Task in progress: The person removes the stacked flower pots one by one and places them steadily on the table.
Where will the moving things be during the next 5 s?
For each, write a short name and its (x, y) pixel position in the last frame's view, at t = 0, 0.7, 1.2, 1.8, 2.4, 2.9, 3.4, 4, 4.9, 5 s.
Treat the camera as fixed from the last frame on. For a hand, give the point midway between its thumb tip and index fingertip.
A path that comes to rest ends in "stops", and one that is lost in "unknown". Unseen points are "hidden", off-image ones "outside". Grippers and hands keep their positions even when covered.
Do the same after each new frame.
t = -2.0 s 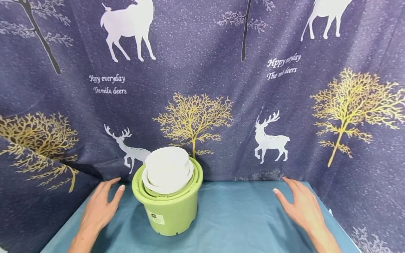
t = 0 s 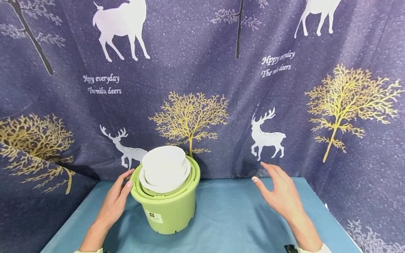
right hand: (257, 171) (244, 168) (234, 167) (223, 166) (210, 166) (200, 165) (189, 164) (181, 164) (172, 169) (172, 168)

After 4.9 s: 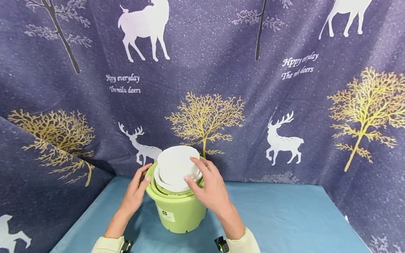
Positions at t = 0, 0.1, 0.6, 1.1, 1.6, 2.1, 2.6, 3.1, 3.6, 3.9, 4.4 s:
small white ribbed flower pot with drainage holes: (179, 165) (179, 165) (179, 165) (179, 165) (179, 165) (179, 163) (180, 159) (181, 158) (183, 156) (184, 155) (187, 152)
right hand: (187, 169) (186, 168) (186, 171) (186, 173) (187, 173) (187, 173) (188, 171) (189, 170) (191, 168) (192, 168) (197, 165)

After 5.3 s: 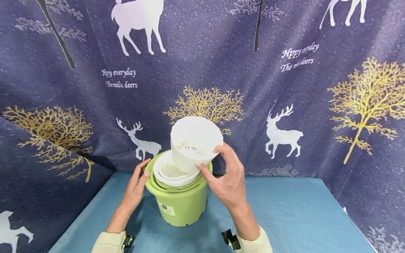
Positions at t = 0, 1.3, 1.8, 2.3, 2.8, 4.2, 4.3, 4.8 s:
small white ribbed flower pot with drainage holes: (196, 144) (225, 140) (230, 143) (235, 147) (238, 153) (233, 165) (233, 167) (231, 170)
right hand: (205, 159) (233, 156) (238, 157) (242, 162) (247, 168) (242, 180) stops

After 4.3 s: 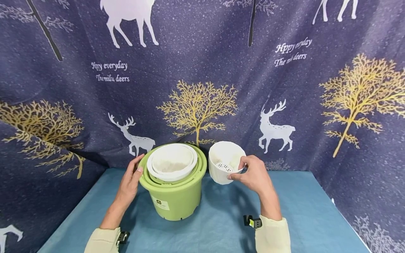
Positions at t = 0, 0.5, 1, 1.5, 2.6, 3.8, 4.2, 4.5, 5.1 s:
small white ribbed flower pot with drainage holes: (227, 162) (226, 165) (225, 168) (224, 171) (222, 174) stops
right hand: (235, 176) (234, 178) (233, 179) (232, 180) (231, 182) (230, 180) (231, 177) (232, 172) (227, 162)

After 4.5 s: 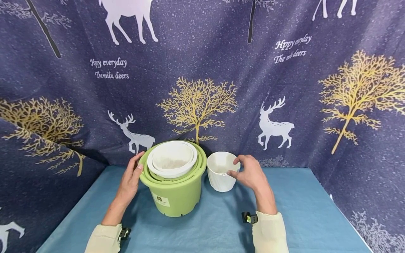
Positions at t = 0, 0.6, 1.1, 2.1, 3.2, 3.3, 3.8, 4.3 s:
right hand: (232, 169) (226, 160) (220, 159) (212, 160) (204, 161) (203, 161) (199, 162) (198, 163)

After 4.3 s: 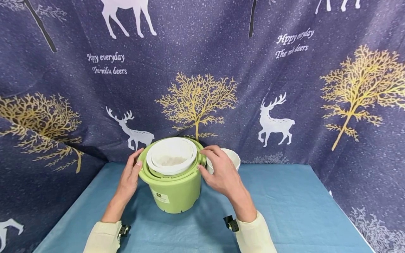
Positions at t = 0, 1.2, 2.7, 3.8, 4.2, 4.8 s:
right hand: (198, 160) (196, 161) (193, 163) (190, 163) (189, 163) (185, 164)

